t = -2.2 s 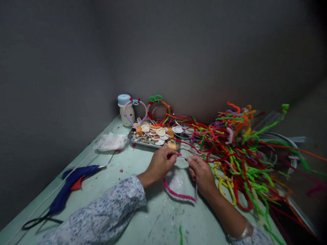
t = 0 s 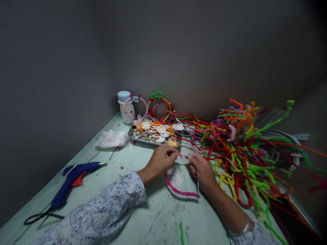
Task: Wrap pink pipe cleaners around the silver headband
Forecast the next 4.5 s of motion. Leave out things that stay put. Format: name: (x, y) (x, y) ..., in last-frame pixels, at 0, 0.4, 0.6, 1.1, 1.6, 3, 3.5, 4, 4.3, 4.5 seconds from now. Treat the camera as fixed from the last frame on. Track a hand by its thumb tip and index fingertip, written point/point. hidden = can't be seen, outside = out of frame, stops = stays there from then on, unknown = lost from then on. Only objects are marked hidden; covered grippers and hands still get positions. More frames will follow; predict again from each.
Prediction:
silver headband wrapped in pink pipe cleaner: (168, 182) (165, 178) (165, 179) (165, 180) (167, 184) (165, 179) stops
left hand: (178, 153)/(180, 155) (179, 154)/(177, 156) (178, 155)/(177, 157) (179, 156)/(176, 160) (176, 157)/(177, 159) (177, 150)/(175, 161) (176, 154)/(179, 161) (176, 156)/(177, 158) stops

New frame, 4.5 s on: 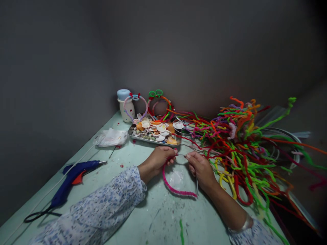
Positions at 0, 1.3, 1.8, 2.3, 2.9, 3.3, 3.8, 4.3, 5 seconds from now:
silver headband wrapped in pink pipe cleaner: (164, 176) (166, 179) (166, 179) (166, 181) (168, 180) (167, 181) (164, 177) (165, 178) (166, 180)
left hand: (180, 151)/(178, 156) (178, 153)/(180, 153) (178, 154)/(179, 152) (174, 155)/(180, 154) (174, 154)/(180, 153) (175, 154)/(180, 153) (179, 153)/(176, 157) stops

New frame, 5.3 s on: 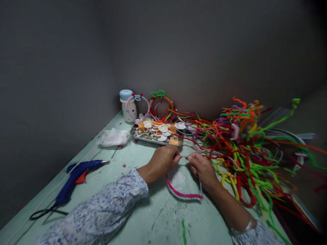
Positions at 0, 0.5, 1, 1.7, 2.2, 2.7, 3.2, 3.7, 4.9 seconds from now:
silver headband wrapped in pink pipe cleaner: (168, 181) (169, 182) (168, 180) (165, 174) (164, 173) (164, 174) (168, 180) (169, 181) (161, 178)

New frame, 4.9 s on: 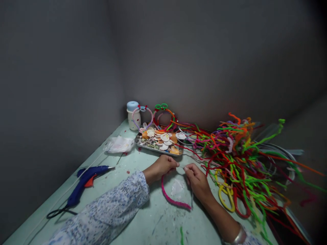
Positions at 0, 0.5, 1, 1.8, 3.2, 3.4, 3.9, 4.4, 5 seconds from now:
silver headband wrapped in pink pipe cleaner: (162, 185) (162, 182) (162, 184) (177, 152) (185, 150) (183, 152) (182, 154) (181, 152) (187, 149)
left hand: (181, 165)/(176, 168) (180, 159)/(178, 167) (181, 166)/(176, 170) (172, 154)/(177, 158) (175, 160)/(177, 159) (172, 155)/(176, 156) (174, 158)/(175, 158) (173, 156)/(175, 156) (176, 161)/(179, 158)
right hand: (185, 168)/(185, 173) (185, 167)/(182, 170) (184, 169)/(183, 172) (197, 161)/(195, 164) (202, 161)/(199, 164) (200, 161)/(196, 164) (199, 161)/(195, 166) (200, 161)/(195, 166) (202, 160)/(202, 162)

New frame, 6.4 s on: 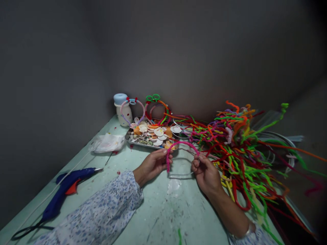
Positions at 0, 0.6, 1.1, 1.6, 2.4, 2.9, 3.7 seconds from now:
silver headband wrapped in pink pipe cleaner: (180, 142) (177, 146) (176, 148) (182, 133) (180, 143) (180, 143) (162, 137)
tangled bunch of colorful pipe cleaners: (234, 146) (234, 146) (234, 146) (234, 146) (234, 146) (234, 146) (240, 141)
left hand: (167, 153)/(171, 151) (167, 152)/(171, 152) (167, 152)/(170, 151) (172, 150)/(168, 138) (183, 158)/(184, 161) (188, 160)/(188, 160) (174, 145)/(174, 151)
right hand: (199, 157)/(199, 157) (196, 158)/(194, 159) (194, 157)/(190, 159) (201, 157)/(198, 155) (183, 169)/(180, 168) (183, 168)/(179, 167) (229, 155)/(224, 151)

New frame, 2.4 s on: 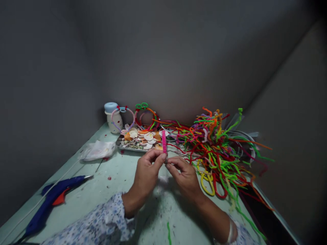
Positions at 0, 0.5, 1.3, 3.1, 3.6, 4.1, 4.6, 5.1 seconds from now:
silver headband wrapped in pink pipe cleaner: (165, 143) (164, 143) (149, 139) (148, 138) (149, 138) (148, 138) (148, 136) (143, 137)
tangled bunch of colorful pipe cleaners: (212, 145) (212, 145) (214, 139) hidden (200, 144) (203, 144) (207, 143) (203, 142)
long dark pink pipe cleaner: hidden hidden hidden hidden (196, 166) (217, 147) (246, 121) (252, 135)
left hand: (166, 155)/(167, 157) (170, 156)/(171, 156) (159, 145)/(160, 150) (159, 144)/(159, 149) (159, 144)/(159, 148) (159, 143)/(158, 147) (161, 143)/(161, 145) (165, 148)/(165, 147)
right hand: (168, 165)/(165, 164) (168, 164)/(164, 164) (208, 152)/(204, 150) unknown

